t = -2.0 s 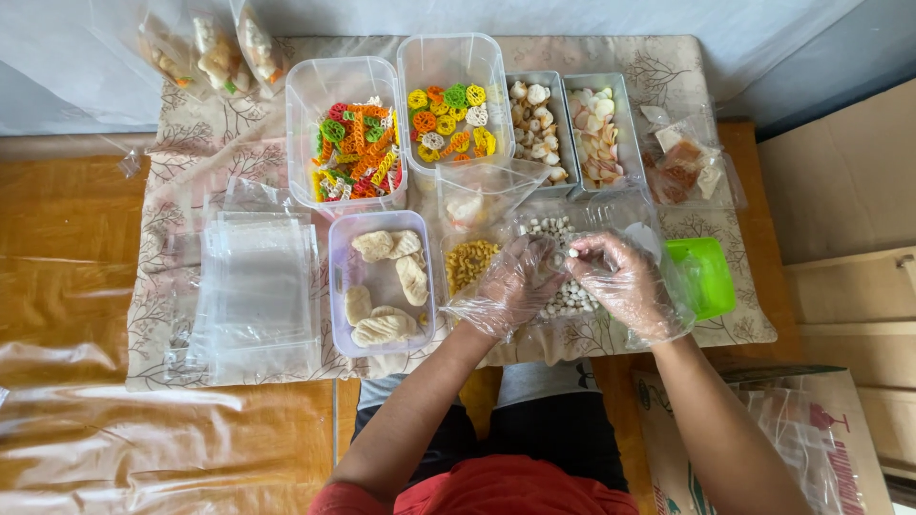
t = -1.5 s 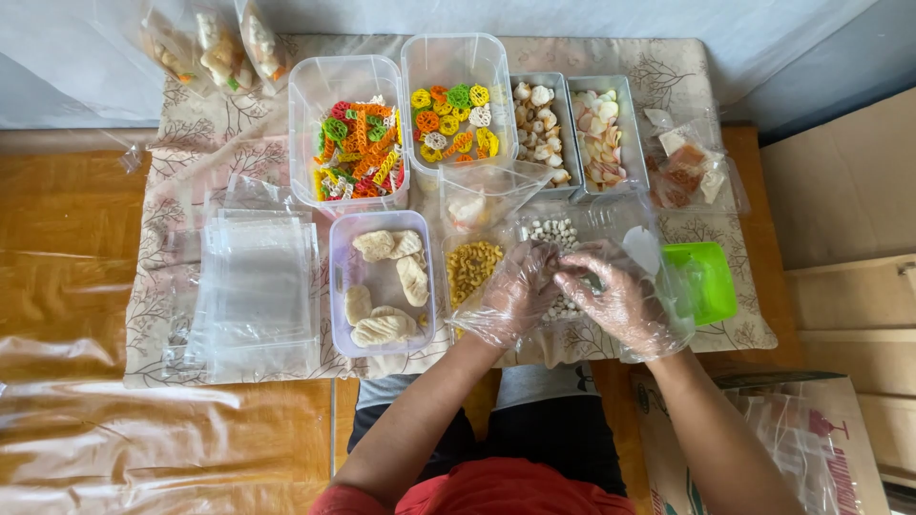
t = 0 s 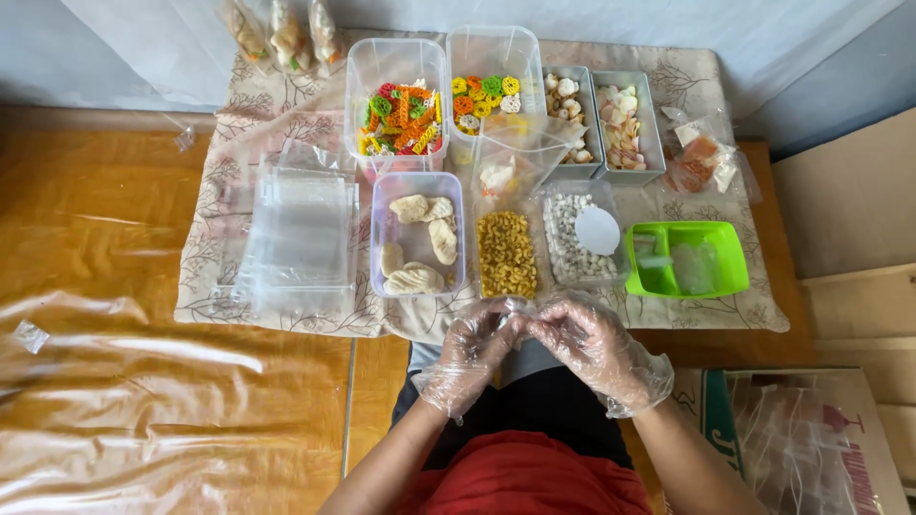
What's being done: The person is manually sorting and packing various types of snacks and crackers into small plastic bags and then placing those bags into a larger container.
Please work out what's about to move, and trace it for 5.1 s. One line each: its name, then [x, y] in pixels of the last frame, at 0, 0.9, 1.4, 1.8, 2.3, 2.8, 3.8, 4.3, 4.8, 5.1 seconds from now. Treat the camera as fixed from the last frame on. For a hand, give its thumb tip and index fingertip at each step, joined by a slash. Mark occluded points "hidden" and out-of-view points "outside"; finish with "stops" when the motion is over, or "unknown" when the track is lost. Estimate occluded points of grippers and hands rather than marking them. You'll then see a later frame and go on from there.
clear zip bag of mixed snacks: [512, 164] [512, 164] [512, 164] [512, 164] [512, 164] [509, 155] [515, 189] [512, 187] [499, 152] [495, 153]
small clear sachet of white balls: [518, 315] [477, 382] [570, 147] [531, 104] hidden hidden hidden hidden hidden hidden
left hand: [525, 322]/[524, 307] [463, 369]/[462, 366] [451, 318]/[453, 309] [444, 234]/[453, 240] [451, 153]/[452, 142] [479, 136]/[477, 135] [472, 168]/[480, 175] [466, 169]/[470, 176] [469, 149]/[464, 153] [458, 144]/[453, 148]
right hand: [534, 330]/[541, 323] [490, 370]/[495, 368] [590, 153]/[602, 146] [553, 98]/[555, 96] [555, 114]/[551, 97] [543, 150]/[541, 136] [565, 131]/[561, 118] [556, 209]/[557, 202] [530, 156]/[538, 150] [519, 157]/[524, 153]

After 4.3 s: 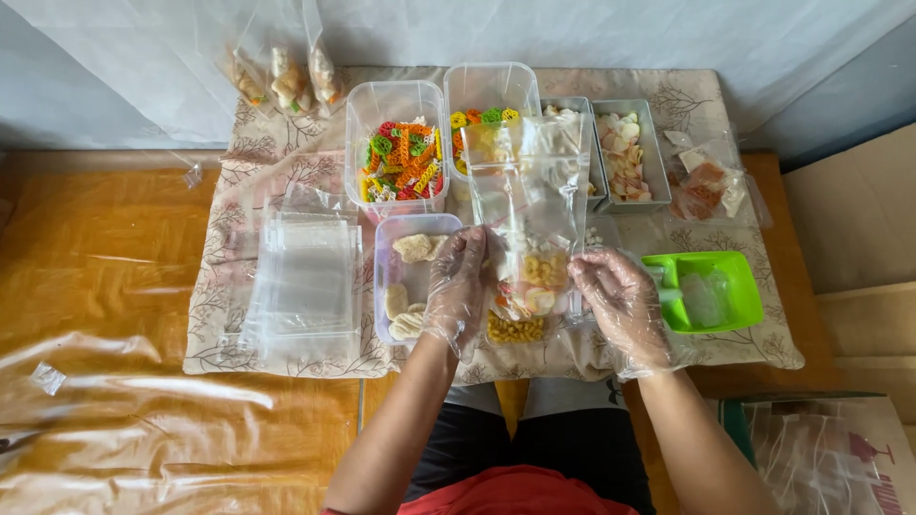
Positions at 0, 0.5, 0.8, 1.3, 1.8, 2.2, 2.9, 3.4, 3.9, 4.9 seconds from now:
clear zip bag of mixed snacks: [528, 229] [515, 190] [510, 188] [515, 199] [512, 198] [522, 179] [566, 276] [602, 376] [763, 403] outside
left hand: [482, 226]/[486, 232] [484, 200]/[479, 202] [473, 193]/[468, 195] [474, 192]/[475, 176] [481, 198]/[475, 189] [486, 216]/[468, 181] [534, 308]/[534, 286] [586, 326]/[578, 314] [705, 367]/[710, 328] [627, 383]/[632, 379]
right hand: [576, 268]/[577, 259] [547, 207]/[556, 200] [535, 202]/[541, 197] [559, 188]/[563, 176] [552, 186]/[554, 180] [603, 162]/[604, 155] [643, 237]/[637, 232] [702, 356]/[709, 344] [896, 427]/[896, 417] outside

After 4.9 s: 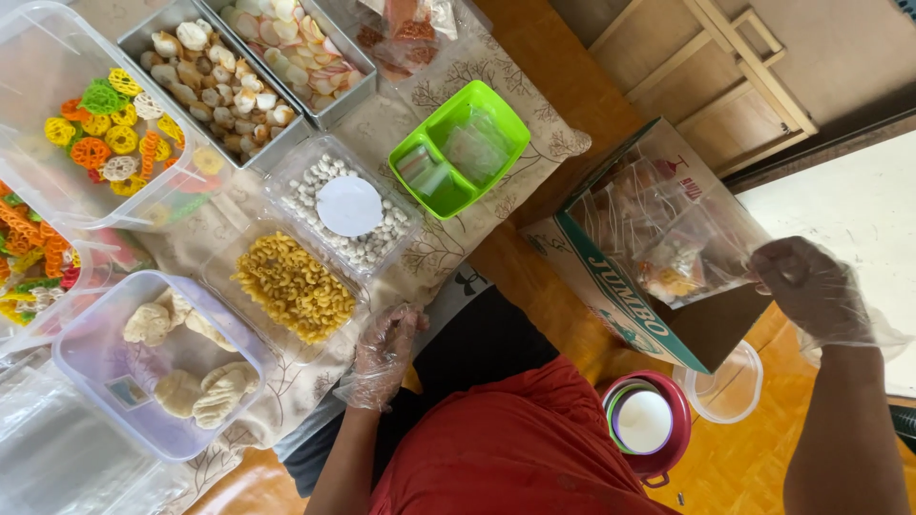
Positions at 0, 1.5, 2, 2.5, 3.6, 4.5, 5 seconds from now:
clear zip bag of mixed snacks: [691, 262] [662, 278] [649, 281] hidden hidden hidden hidden
clear plastic zip bag: [50, 451] [50, 451] [50, 451] [50, 451] [50, 451] [50, 451] [35, 467]
left hand: [416, 321]/[419, 313] [423, 319]/[418, 314] [427, 319]/[423, 316] [410, 338]/[411, 328] outside [122, 477]/outside [86, 494]/outside
right hand: [760, 269]/[761, 257] [694, 299]/[682, 286] [632, 284]/[631, 286] [703, 320]/[664, 281] [384, 324]/[376, 309] [381, 320]/[383, 298] [380, 330]/[383, 310]

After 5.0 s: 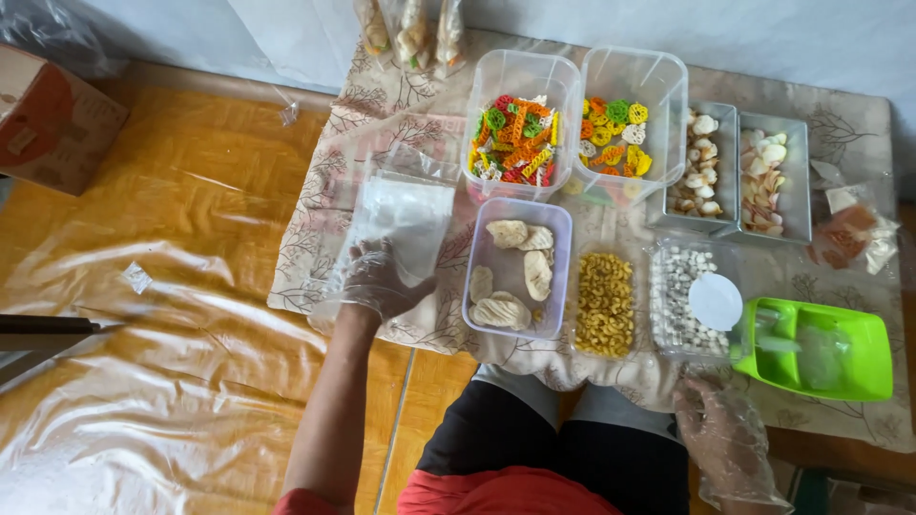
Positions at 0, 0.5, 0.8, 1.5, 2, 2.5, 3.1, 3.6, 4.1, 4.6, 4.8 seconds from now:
clear plastic zip bag: [398, 236] [393, 235] [394, 237] [434, 298] [567, 446] [569, 403] [562, 397] [567, 391] [553, 419] [537, 411] [531, 414]
left hand: [436, 282]/[384, 245] [413, 267]/[391, 245] [395, 258]/[398, 254] [388, 343]/[396, 330] [515, 412]/[554, 396] [539, 385]/[538, 367] [534, 380]/[545, 370] [547, 385]/[547, 374] [572, 407]/[565, 402] [543, 394]/[542, 386] [543, 397]/[544, 390]
right hand: [679, 398]/[689, 387] [684, 403]/[692, 389] [688, 408]/[697, 391] [631, 433]/[679, 407] [657, 446]/[676, 439] [631, 427]/[630, 407] [642, 421]/[643, 399] [657, 424]/[663, 392] [611, 434]/[625, 422] [603, 425]/[608, 396] [598, 426]/[602, 397]

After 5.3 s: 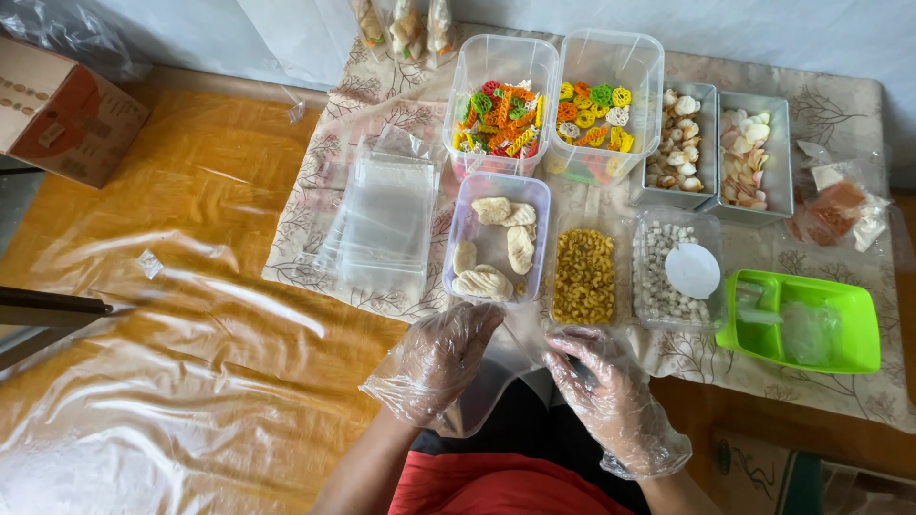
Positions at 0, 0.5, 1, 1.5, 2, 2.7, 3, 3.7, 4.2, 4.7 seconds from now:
clear plastic zip bag: [498, 366] [495, 371] [492, 368] [489, 370] [489, 365] [482, 365] [480, 351] [383, 309] [372, 279] [365, 230]
left hand: [494, 320]/[490, 315] [490, 316]/[486, 310] [485, 315]/[482, 312] [487, 317]/[484, 311] [488, 307]/[485, 311] [480, 322]/[478, 318] [486, 349]/[484, 312] [485, 330]/[464, 264] [385, 273]/[370, 197] [338, 177]/[372, 179]
right hand: [548, 365]/[551, 339] [539, 361]/[541, 334] [533, 357]/[535, 329] [535, 353]/[536, 331] [517, 334]/[529, 323] [512, 351]/[505, 360] [503, 379]/[486, 350] [437, 329]/[432, 303] [503, 193]/[496, 179] [505, 99]/[499, 89]

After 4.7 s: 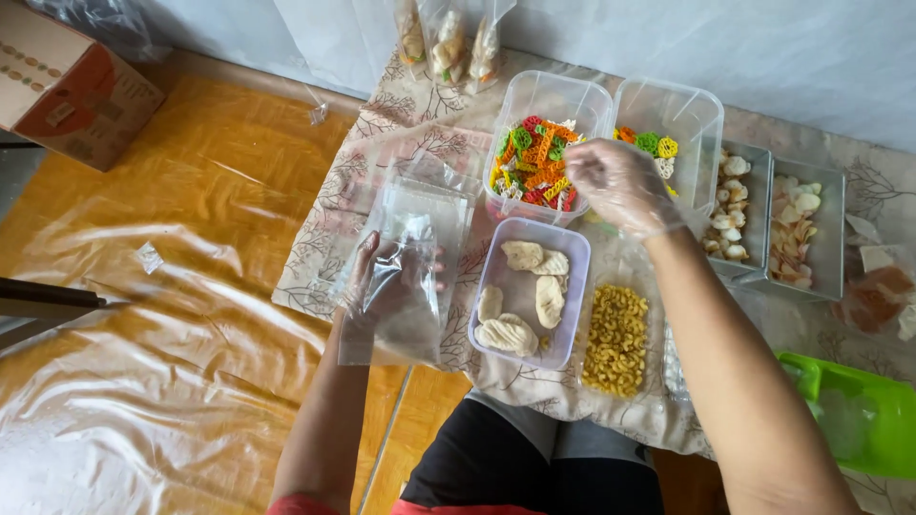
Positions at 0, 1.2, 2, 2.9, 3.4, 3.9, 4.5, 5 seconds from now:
clear plastic zip bag: [401, 286] [399, 280] [394, 279] [397, 278] [396, 278] [402, 287] [438, 288] [457, 281]
handful of red and white lattice crackers: hidden hidden hidden [532, 160] [530, 163] [540, 146] [513, 197] [504, 224]
left hand: [379, 226]/[414, 230] [377, 214]/[419, 224] [370, 212]/[416, 216] [374, 213]/[420, 215] [373, 211]/[418, 216] [365, 236]/[413, 227] [449, 291]/[465, 193] [490, 316]/[466, 192]
right hand: [569, 164]/[564, 151] [542, 152]/[543, 140] [545, 133]/[554, 134] [529, 178]/[531, 166] [536, 165]/[527, 159] [544, 146]/[538, 130] [528, 192]/[510, 171] [508, 226]/[482, 206]

